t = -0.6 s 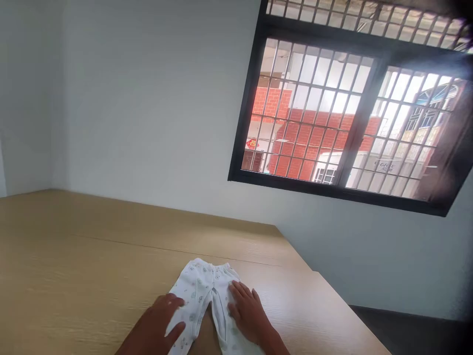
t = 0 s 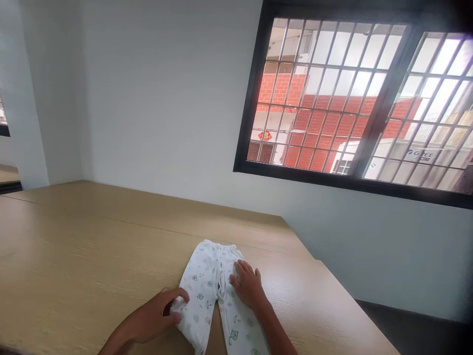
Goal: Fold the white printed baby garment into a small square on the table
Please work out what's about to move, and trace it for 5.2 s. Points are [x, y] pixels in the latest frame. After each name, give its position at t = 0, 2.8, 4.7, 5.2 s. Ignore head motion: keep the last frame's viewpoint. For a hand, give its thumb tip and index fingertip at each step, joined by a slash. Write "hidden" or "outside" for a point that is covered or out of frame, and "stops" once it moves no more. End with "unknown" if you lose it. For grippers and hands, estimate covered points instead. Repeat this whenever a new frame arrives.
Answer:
white printed baby pants: [219, 284] [216, 269] stops
right hand: [234, 274]/[234, 263] [223, 273]/[227, 263] unknown

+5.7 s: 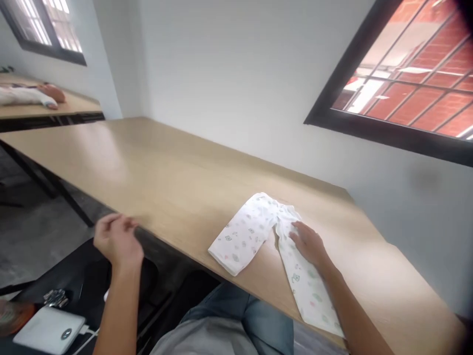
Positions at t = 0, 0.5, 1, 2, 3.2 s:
left hand: [119, 217]/[117, 218] [128, 252]/[108, 253] [146, 250]/[131, 250] unknown

